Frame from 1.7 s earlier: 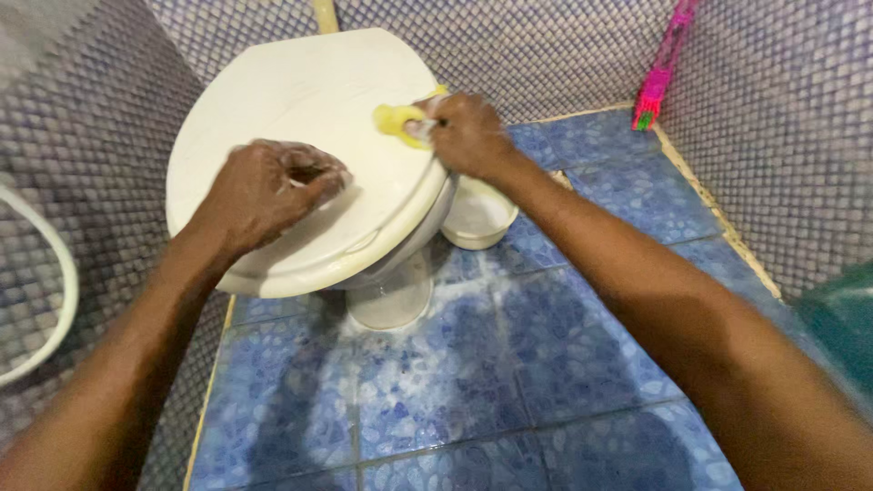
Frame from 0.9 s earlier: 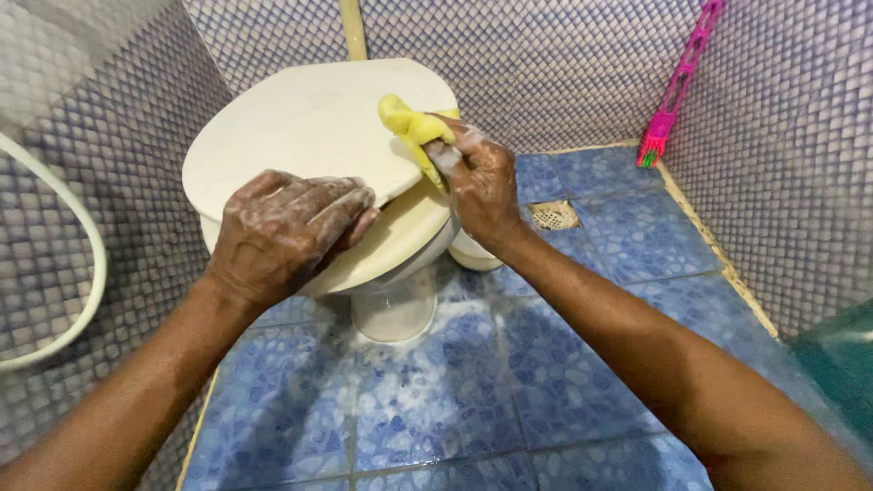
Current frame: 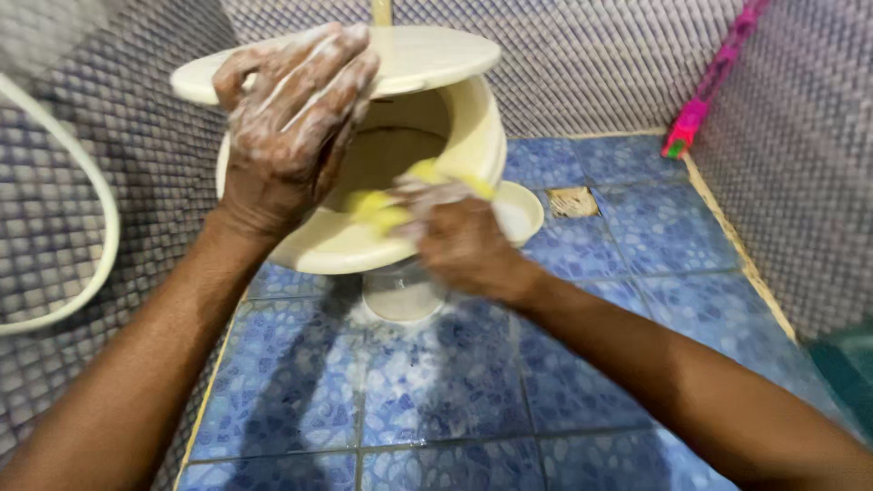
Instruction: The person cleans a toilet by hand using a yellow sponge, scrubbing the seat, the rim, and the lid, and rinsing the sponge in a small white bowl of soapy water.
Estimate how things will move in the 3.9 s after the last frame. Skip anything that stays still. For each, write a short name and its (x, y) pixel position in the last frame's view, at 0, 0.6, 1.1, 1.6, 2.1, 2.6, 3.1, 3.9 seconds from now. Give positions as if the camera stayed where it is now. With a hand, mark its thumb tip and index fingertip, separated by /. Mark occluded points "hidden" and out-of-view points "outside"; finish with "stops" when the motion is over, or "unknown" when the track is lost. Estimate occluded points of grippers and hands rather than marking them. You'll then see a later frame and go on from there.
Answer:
yellow sponge: (409, 198) (373, 200) (328, 244) (450, 107) (475, 105) (488, 78) (245, 182) (173, 302)
white toilet lid: (341, 60) (374, 51) outside (365, 6) (377, 25) (333, 24) (366, 12) (366, 12)
left hand: (349, 106)/(359, 68) (314, 88)/(322, 59) outside unknown
right hand: (414, 228)/(399, 226) (368, 242)/(345, 235) (353, 251)/(340, 243) (465, 100)/(457, 102) (481, 75)/(474, 101) (496, 50)/(484, 76) (281, 200)/(244, 147) (220, 327)/(185, 287)

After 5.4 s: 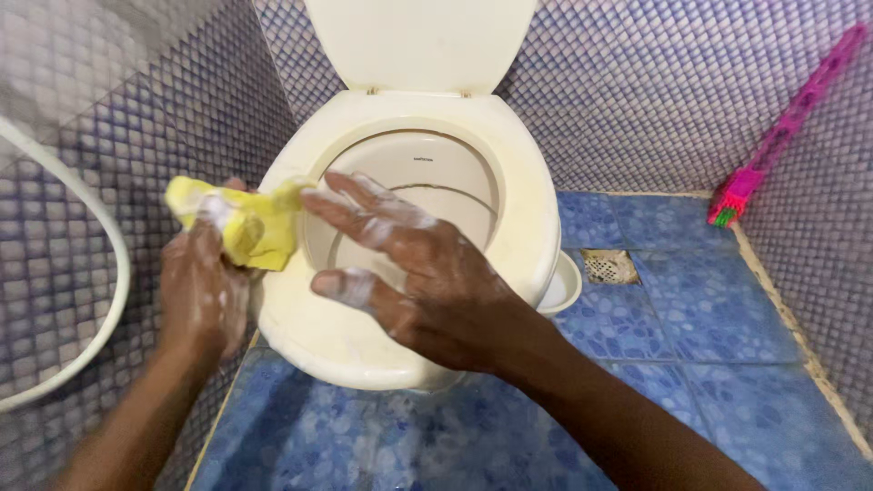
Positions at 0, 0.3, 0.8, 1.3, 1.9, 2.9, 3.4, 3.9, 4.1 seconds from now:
yellow sponge: (243, 222) (263, 196) (311, 188) (333, 162) (349, 156) (364, 146) (353, 161) (385, 156) (432, 139)
left hand: (202, 206)/(242, 193) (231, 194)/(262, 190) (313, 260)/(258, 225) (323, 225)/(290, 190) (328, 226)/(287, 195) (322, 231)/(280, 206) (325, 222)/(284, 193) (323, 219)/(307, 183) (320, 214)/(303, 179)
right hand: (324, 276)/(312, 201) (227, 264)/(199, 204) (332, 197)/(296, 190) (369, 164)/(335, 171) (371, 159)/(348, 157) (351, 157)/(350, 153) (371, 161)/(365, 159) (388, 155)/(387, 158) (415, 147)/(415, 150)

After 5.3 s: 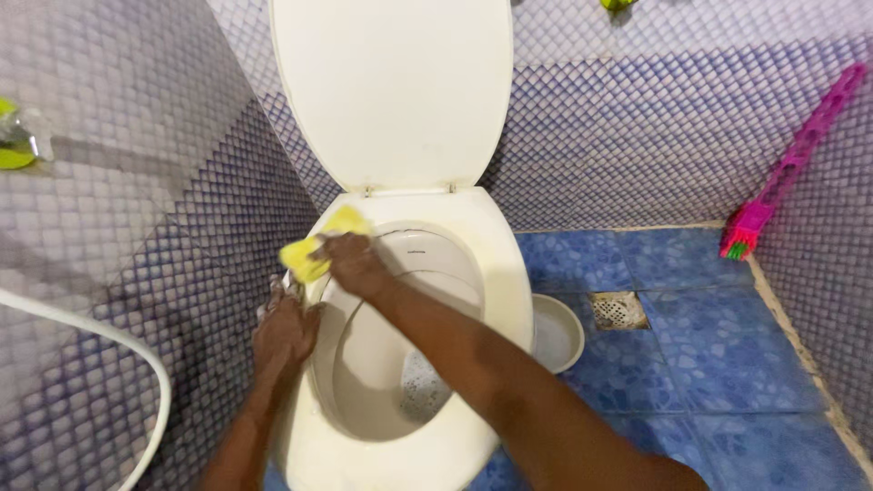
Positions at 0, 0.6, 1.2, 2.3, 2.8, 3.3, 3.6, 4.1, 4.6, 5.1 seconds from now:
yellow sponge: (322, 245) (327, 248) (314, 270) (285, 311) (295, 341) (293, 358) (310, 378) (284, 362) (331, 233) (451, 222)
left hand: (320, 304)/(287, 280) (321, 292)/(296, 265) (255, 275)/(266, 275) (218, 310)/(235, 300) (206, 326)/(220, 311) (215, 355)/(232, 335) (220, 347)/(248, 323) (206, 330)/(247, 320) (310, 303)/(289, 273) (323, 301)/(314, 266)
right hand: (342, 243)/(330, 243) (334, 254)/(330, 250) (315, 280)/(310, 277) (290, 330)/(275, 319) (308, 347)/(283, 335) (305, 374)/(284, 359) (323, 392)/(294, 390) (287, 383)/(280, 374) (336, 239)/(333, 232) (453, 224)/(448, 217)

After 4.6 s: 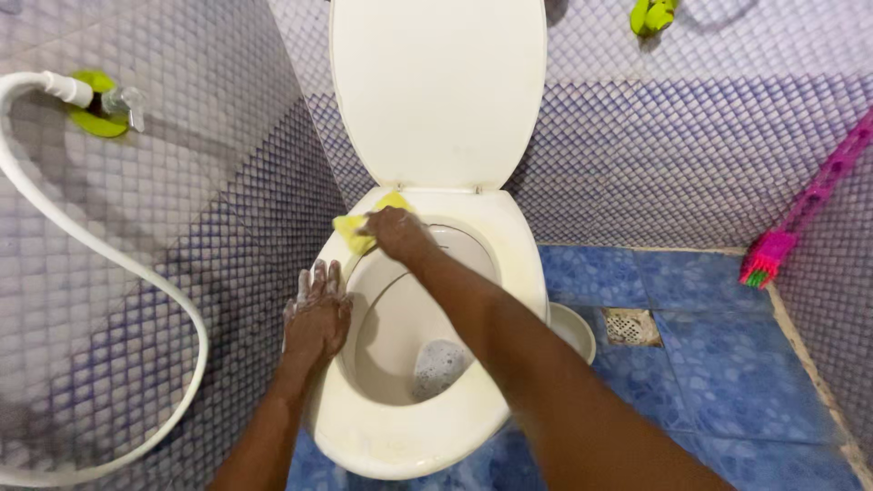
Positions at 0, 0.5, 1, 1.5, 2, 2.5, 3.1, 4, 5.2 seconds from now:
yellow sponge: (368, 222) (487, 219) (486, 256) (493, 285) (509, 317) (529, 296) (539, 258) (492, 320) (468, 347)
left hand: (347, 289)/(328, 259) (359, 288)/(353, 254) (537, 364)/(482, 312) (515, 369)/(473, 308) (496, 331)/(460, 299) (500, 325)/(482, 306) (494, 243)/(484, 247) (464, 248)/(476, 274) (463, 271)/(468, 276)
right hand: (373, 229)/(371, 222) (489, 222)/(484, 214) (484, 266)/(475, 268) (493, 307)/(469, 297) (536, 330)/(494, 319) (556, 312)/(518, 304) (560, 273)/(523, 269) (535, 329)/(500, 336) (509, 360)/(467, 357)

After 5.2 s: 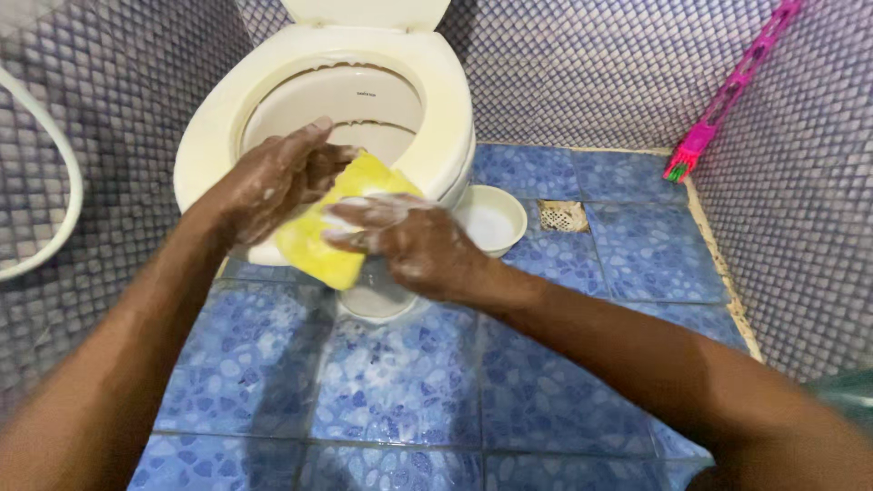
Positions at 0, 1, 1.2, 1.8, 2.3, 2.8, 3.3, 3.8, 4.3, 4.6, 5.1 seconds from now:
yellow sponge: (342, 221) (306, 246) (298, 260) (445, 160) (426, 187) (452, 150) (407, 198) (414, 130) (311, 248) (201, 233) (208, 229)
left hand: (323, 120)/(355, 152) (286, 168)/(319, 189) (294, 182)/(318, 195) (369, 180)/(379, 166) (379, 182)/(386, 171) (418, 213)/(402, 170) (383, 155)/(394, 160) (368, 158)/(372, 150) (269, 122)/(286, 129) (194, 120)/(205, 121) (180, 143)/(200, 148)
right hand: (393, 237)/(343, 233) (337, 267)/(295, 259) (347, 269)/(305, 268) (470, 181)/(435, 181) (470, 198)/(428, 194) (475, 180)/(450, 149) (441, 203)/(411, 196) (442, 142)/(408, 141) (352, 274)/(300, 274) (223, 257)/(211, 252) (190, 240)/(195, 236)

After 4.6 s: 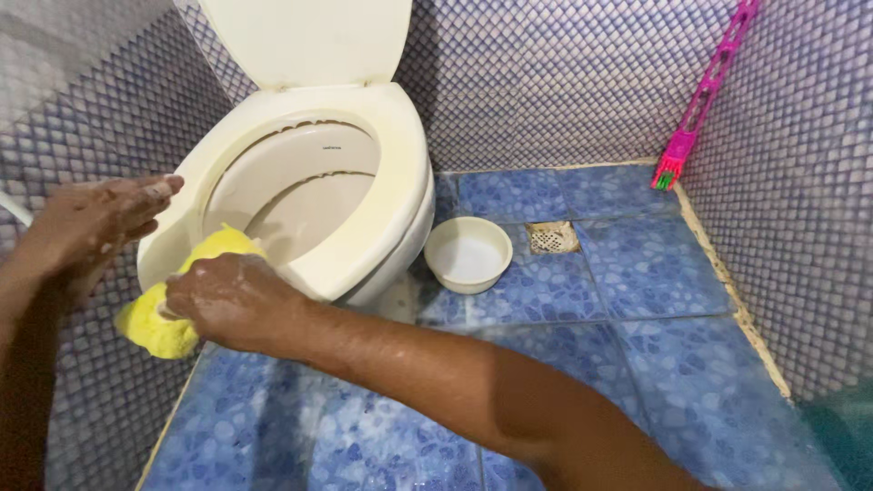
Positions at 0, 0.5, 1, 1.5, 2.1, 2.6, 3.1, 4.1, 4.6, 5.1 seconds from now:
yellow sponge: (180, 296) (190, 288) (207, 239) (235, 271) (331, 267) (298, 297) (198, 283) (364, 126) (325, 136) (304, 134)
left hand: (169, 188)/(183, 186) (160, 208)/(182, 210) (211, 269)/(211, 248) (221, 297)/(233, 275) (326, 215)/(329, 234) (297, 252)/(292, 263) (197, 282)/(212, 265) (366, 133)/(368, 146) (358, 118)/(355, 129) (366, 115)/(363, 126)
right hand: (202, 317)/(191, 312) (172, 301)/(178, 296) (229, 264)/(214, 256) (294, 278)/(289, 268) (309, 163)/(296, 158) (284, 228)/(273, 204) (243, 267)/(242, 245) (372, 126)/(374, 112) (345, 141)/(345, 124) (356, 119)/(354, 113)

